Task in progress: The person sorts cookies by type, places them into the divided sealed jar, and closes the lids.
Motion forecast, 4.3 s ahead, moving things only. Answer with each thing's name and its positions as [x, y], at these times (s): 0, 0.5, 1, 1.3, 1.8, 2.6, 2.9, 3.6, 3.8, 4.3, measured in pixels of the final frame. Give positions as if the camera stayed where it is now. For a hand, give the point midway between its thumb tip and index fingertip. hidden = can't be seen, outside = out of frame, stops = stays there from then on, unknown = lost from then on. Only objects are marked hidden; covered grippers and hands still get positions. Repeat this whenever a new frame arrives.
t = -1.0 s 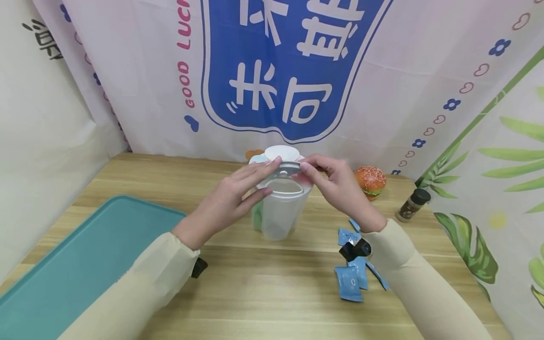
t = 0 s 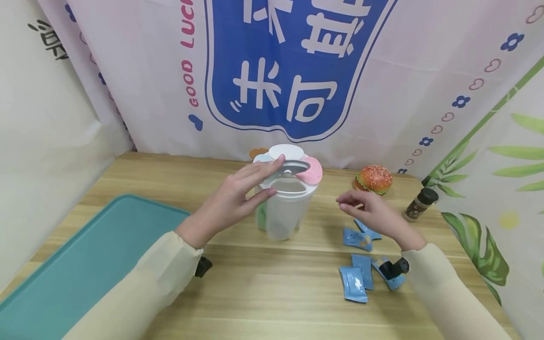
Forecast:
blue cookie packet: [357, 240] [357, 240] [354, 238] [355, 239] [358, 239] [345, 190] [333, 178] [293, 178] [290, 182] [287, 191]
right hand: [331, 204] [342, 234] [341, 235] [341, 235] [345, 232] [345, 184] [334, 172] [299, 177] [293, 184] [290, 195]

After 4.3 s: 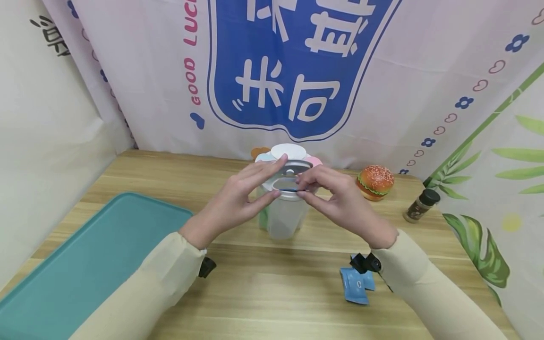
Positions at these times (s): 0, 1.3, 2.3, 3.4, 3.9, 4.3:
blue cookie packet: [290, 191] [281, 223] stops
blue cookie packet: [369, 228] [369, 228] [369, 228] [371, 227] [367, 219] [359, 203]
right hand: [292, 194] [301, 190] [356, 212] [362, 221] [360, 211] [356, 197]

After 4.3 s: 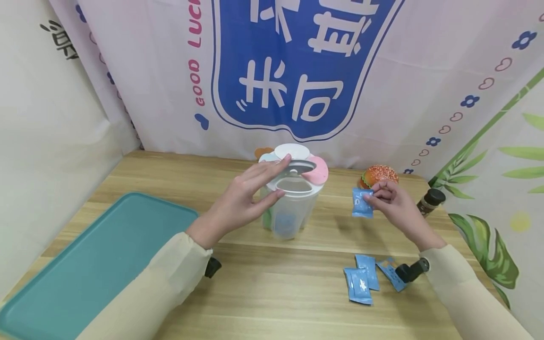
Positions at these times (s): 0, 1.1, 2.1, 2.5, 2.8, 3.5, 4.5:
blue cookie packet: [363, 203] [330, 170] [296, 181] [295, 185] [291, 191] [284, 223] [284, 223]
right hand: [359, 196] [335, 163] [297, 179] [294, 185] [292, 192] [291, 195] [326, 221]

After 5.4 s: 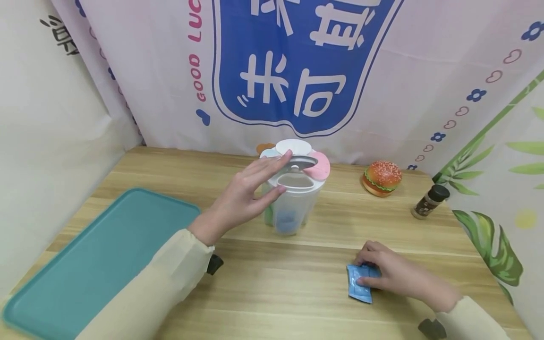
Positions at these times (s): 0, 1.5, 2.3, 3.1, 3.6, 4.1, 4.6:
blue cookie packet: [360, 283] [338, 228] [314, 170] [293, 184] [287, 213] stops
right hand: [345, 275] [331, 222] [319, 168] [293, 186] [293, 192] [293, 191] [311, 187]

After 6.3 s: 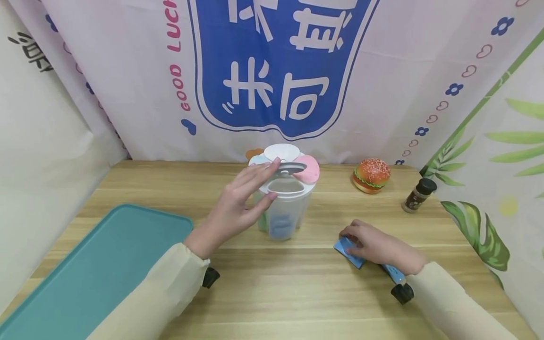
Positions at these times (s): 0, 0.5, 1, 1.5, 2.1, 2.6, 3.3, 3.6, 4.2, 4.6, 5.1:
blue cookie packet: [349, 252] [352, 255] [352, 253] [347, 216] [329, 172] [291, 179] [284, 191] [280, 219] [280, 219] hidden hidden
right hand: [333, 244] [336, 246] [337, 246] [336, 207] [327, 165] [290, 173] [284, 194] [283, 195] [283, 195] [296, 190] [332, 208]

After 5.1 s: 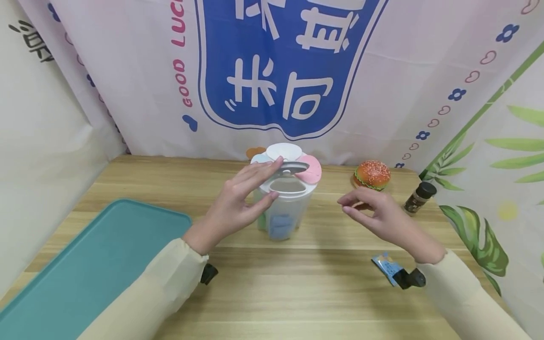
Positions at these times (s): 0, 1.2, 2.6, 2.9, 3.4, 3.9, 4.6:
blue cookie packet: [388, 268] [388, 267] [363, 211] [347, 189] [311, 175] [292, 182] [281, 218]
right hand: [334, 209] [376, 257] [359, 204] [347, 183] [318, 172] [295, 186] [290, 197]

